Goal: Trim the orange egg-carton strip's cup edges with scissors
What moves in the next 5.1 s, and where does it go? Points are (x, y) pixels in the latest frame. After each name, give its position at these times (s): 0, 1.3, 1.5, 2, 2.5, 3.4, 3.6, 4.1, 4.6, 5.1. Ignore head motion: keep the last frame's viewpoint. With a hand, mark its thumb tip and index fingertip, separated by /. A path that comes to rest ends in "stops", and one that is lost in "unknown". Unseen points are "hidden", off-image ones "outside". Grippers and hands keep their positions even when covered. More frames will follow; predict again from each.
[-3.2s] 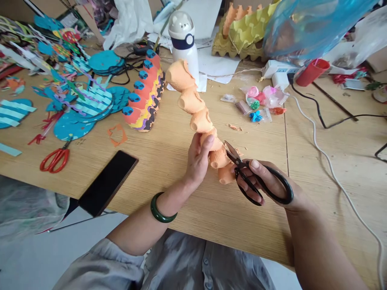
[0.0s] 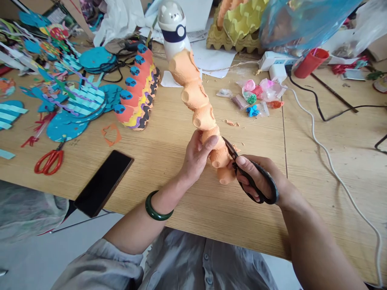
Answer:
orange egg-carton strip: (205, 119) (193, 130) (192, 130) (191, 133) (190, 132) (191, 133) (191, 133) (192, 134) (190, 134) (173, 124)
black-handled scissors: (244, 168) (229, 163) (229, 163) (226, 165) (235, 158) (232, 168) (230, 168) (231, 169) (234, 167) (235, 165)
left hand: (215, 133)/(215, 130) (196, 122)/(200, 129) (197, 124)/(198, 132) (194, 125)/(196, 134) (191, 123)/(196, 132) (188, 122)/(198, 127) (189, 122)/(199, 127) (191, 122)/(201, 128) (188, 120)/(198, 127) (174, 119)/(183, 122)
right hand: (235, 156)/(244, 177) (233, 165)/(222, 154) (231, 165)/(222, 153) (229, 164)/(221, 155) (223, 162)/(228, 151) (218, 179)/(221, 163) (217, 180)/(220, 162) (217, 180)/(222, 163) (219, 173)/(225, 165) (218, 172)/(228, 157)

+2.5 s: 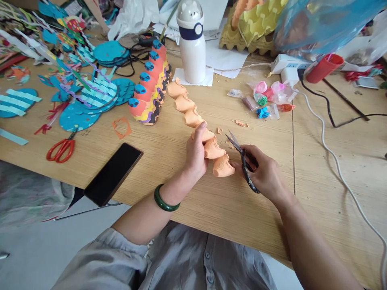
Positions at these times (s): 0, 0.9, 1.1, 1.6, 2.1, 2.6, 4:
orange egg-carton strip: (201, 130) (203, 131) (203, 131) (204, 132) (202, 131) (186, 121) (187, 125)
black-handled scissors: (244, 159) (242, 168) (240, 168) (241, 169) (244, 167) (244, 165) (244, 164)
left hand: (204, 121)/(208, 130) (201, 119)/(210, 125) (202, 120)/(211, 126) (204, 120)/(213, 127) (201, 118)/(209, 125) (188, 116)/(195, 120) (189, 114)/(192, 121)
right hand: (232, 161)/(237, 151) (228, 177)/(230, 162) (228, 178)/(230, 162) (228, 179)/(231, 162) (230, 172)/(234, 165) (228, 171)/(237, 157) (236, 166)/(238, 153)

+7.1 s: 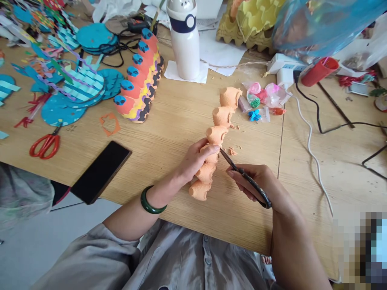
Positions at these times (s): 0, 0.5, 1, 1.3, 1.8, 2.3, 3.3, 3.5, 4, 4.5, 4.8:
left hand: (218, 145)/(217, 148) (219, 145)/(219, 148) (216, 142)/(229, 148) (215, 141)/(230, 148) (216, 140)/(222, 147) (217, 143)/(219, 147) (220, 146)/(223, 144) (218, 145)/(221, 141) (222, 146)/(225, 148) (219, 141)/(227, 143) (219, 143)/(223, 146)
right hand: (224, 173)/(232, 182) (223, 172)/(236, 185) (225, 171)/(229, 181) (225, 171)/(225, 175) (229, 167)/(231, 180) (225, 167)/(236, 184) (221, 170)/(233, 185) (224, 162)/(226, 180) (238, 155)/(231, 177) (238, 151)/(225, 174) (229, 165)/(233, 180)

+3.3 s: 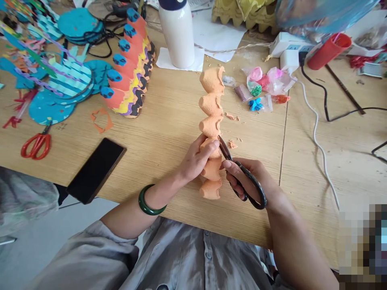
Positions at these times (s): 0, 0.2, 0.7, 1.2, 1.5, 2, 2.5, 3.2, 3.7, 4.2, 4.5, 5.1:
black-handled scissors: (238, 172) (238, 170) (248, 167) (243, 166) (239, 167) (239, 169) (239, 170) (238, 171) (239, 173) (243, 165) (242, 169) (248, 173)
left hand: (219, 139)/(222, 136) (216, 138)/(219, 133) (220, 138)/(224, 141) (217, 133)/(226, 135) (217, 136)/(222, 139) (223, 140)/(228, 145) (221, 140)/(222, 149) (222, 141)/(227, 147) (222, 142)/(226, 147) (210, 127)/(219, 131) (217, 132)/(219, 134) (223, 145)/(220, 133)
right hand: (219, 164)/(234, 179) (223, 156)/(225, 174) (238, 148)/(230, 172) (237, 143)/(224, 169) (228, 159)/(233, 175) (221, 159)/(236, 175) (218, 158)/(231, 175) (217, 158)/(230, 177) (218, 162)/(232, 179) (236, 147)/(229, 160) (237, 150)/(230, 167) (235, 157)/(237, 172)

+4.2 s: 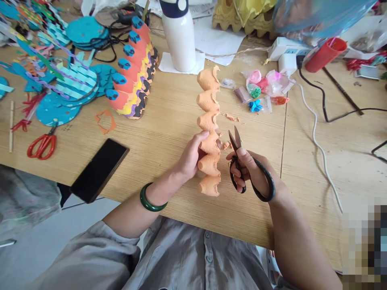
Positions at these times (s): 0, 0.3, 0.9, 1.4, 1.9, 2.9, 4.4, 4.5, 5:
orange egg-carton strip: (209, 131) (212, 132) (216, 128) (217, 129) (217, 130) (208, 134) (210, 141) (212, 142) (211, 153)
black-handled scissors: (244, 164) (243, 167) (248, 171) (245, 172) (243, 173) (241, 159) (241, 152) (238, 154) (231, 155)
left hand: (211, 127)/(220, 131) (217, 132)/(219, 134) (224, 144)/(220, 133) (226, 147)/(220, 135) (226, 145)/(219, 137) (211, 131)/(214, 134) (217, 139)/(215, 134) (219, 141)/(218, 137) (204, 126)/(216, 134)
right hand: (236, 145)/(230, 160) (238, 148)/(231, 166) (236, 156)/(238, 171) (233, 153)/(233, 174) (229, 153)/(228, 172) (231, 159)/(230, 151) (234, 151)/(234, 143) (233, 152)/(232, 144) (232, 155)/(227, 145)

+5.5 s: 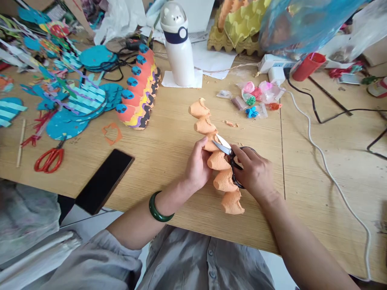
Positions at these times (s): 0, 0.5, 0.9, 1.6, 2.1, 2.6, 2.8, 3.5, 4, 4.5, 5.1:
orange egg-carton strip: (216, 155) (215, 156) (218, 155) (218, 144) (209, 135) (210, 137) (211, 138) (216, 141) (213, 141) (216, 143) (217, 144)
black-handled scissors: (233, 159) (233, 159) (232, 157) (261, 154) (240, 150) (240, 156) (241, 156) (246, 161) stops
left hand: (207, 135)/(221, 138) (206, 134)/(223, 140) (206, 133)/(221, 136) (209, 135)/(211, 134) (216, 139)/(217, 130) (219, 140)/(219, 132) (220, 142)/(221, 133) (224, 146)/(226, 136) (224, 145)/(224, 137) (226, 149)/(225, 137) (229, 151)/(228, 137)
right hand: (235, 158)/(229, 147) (236, 159)/(229, 149) (236, 160)/(228, 151) (238, 154)/(247, 141) (229, 151)/(238, 135) (227, 153)/(244, 151) (229, 155)/(244, 152) (232, 161)/(248, 157) (230, 160)/(249, 158) (234, 159)/(254, 163) (231, 159)/(253, 163)

